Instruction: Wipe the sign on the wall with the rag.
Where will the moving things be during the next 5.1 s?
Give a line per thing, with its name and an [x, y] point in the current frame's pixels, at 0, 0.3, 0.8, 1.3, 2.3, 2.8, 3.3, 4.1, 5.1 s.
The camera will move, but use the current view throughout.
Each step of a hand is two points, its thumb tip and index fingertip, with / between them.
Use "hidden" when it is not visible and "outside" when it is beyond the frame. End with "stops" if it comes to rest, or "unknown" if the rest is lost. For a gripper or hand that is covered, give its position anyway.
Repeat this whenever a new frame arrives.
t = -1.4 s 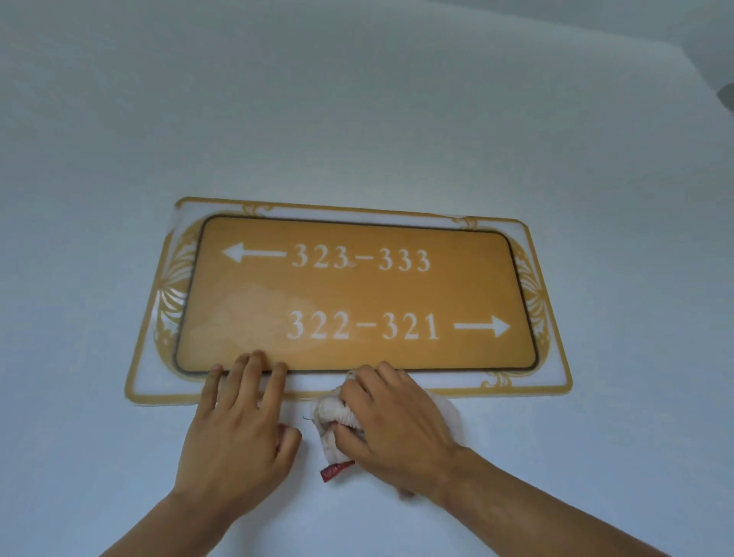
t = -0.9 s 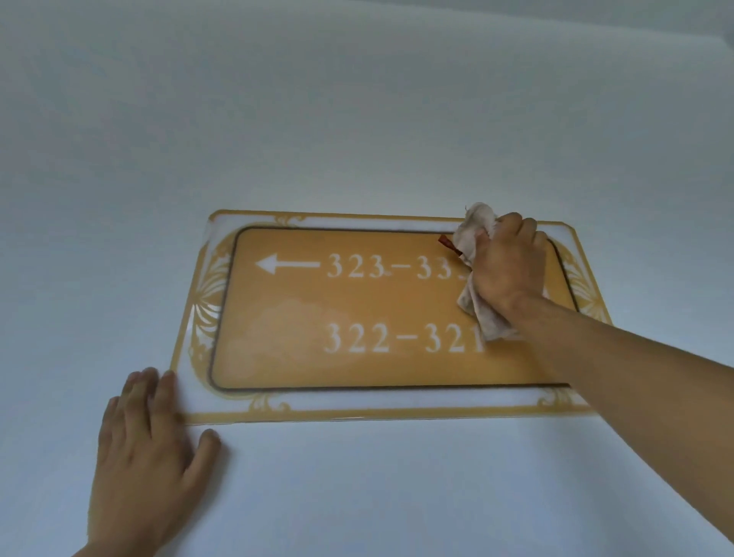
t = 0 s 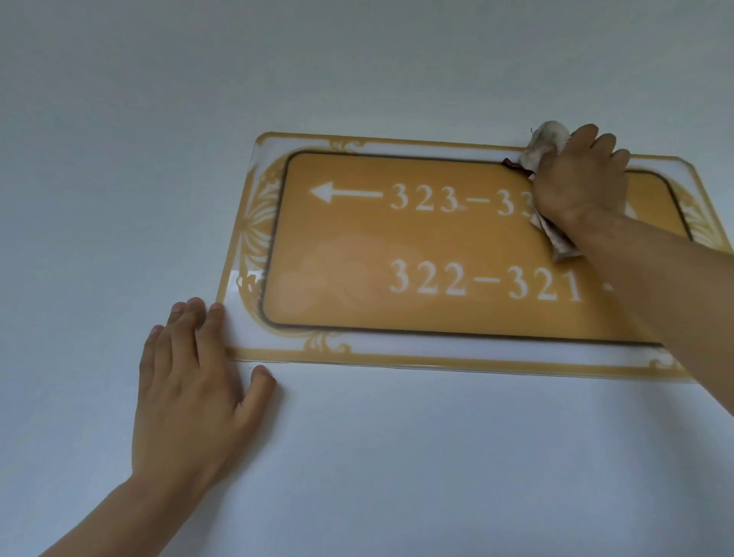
white rag with red tag: [556, 186] [555, 188] [553, 190] [555, 189] [234, 186] [187, 199] [434, 219] [564, 223] [458, 242]
left hand: [256, 368]/[214, 314] [259, 367]/[217, 311] [302, 249]/[271, 211] [311, 241]/[260, 199] [172, 282]/[182, 240] [180, 277]/[190, 252] [235, 262]/[210, 255] [344, 361]/[329, 315] [356, 398]/[333, 416]
right hand: [556, 152]/[586, 144] [556, 155]/[586, 143] [557, 157]/[582, 145] [553, 148]/[587, 144] [219, 154]/[230, 138] [150, 133]/[183, 147] [429, 163]/[448, 158] [579, 191]/[604, 176] [460, 207]/[476, 190]

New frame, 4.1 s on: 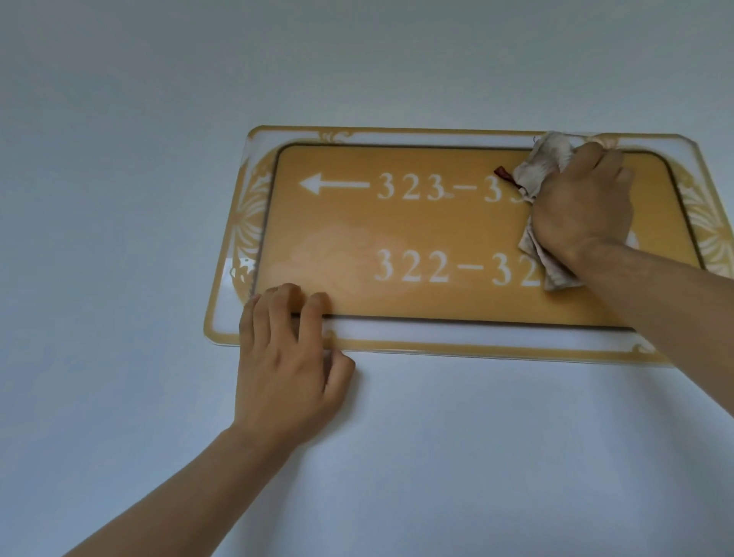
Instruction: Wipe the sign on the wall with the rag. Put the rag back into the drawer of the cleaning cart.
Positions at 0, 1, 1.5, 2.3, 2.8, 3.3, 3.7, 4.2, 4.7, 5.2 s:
white rag with red tag: [553, 209] [443, 230] [330, 246] [149, 323] [318, 274] [596, 234] outside hidden hidden hidden
left hand: [328, 348]/[315, 304] [339, 382]/[316, 398] [283, 426]/[259, 439] [209, 421]/[197, 431] [282, 363]/[250, 376] [561, 313]/[525, 321] outside unknown
right hand: [566, 176]/[593, 159] [444, 196]/[461, 178] [329, 228]/[333, 206] [128, 299]/[140, 283] [295, 232]/[295, 195] [578, 213]/[571, 180] outside unknown

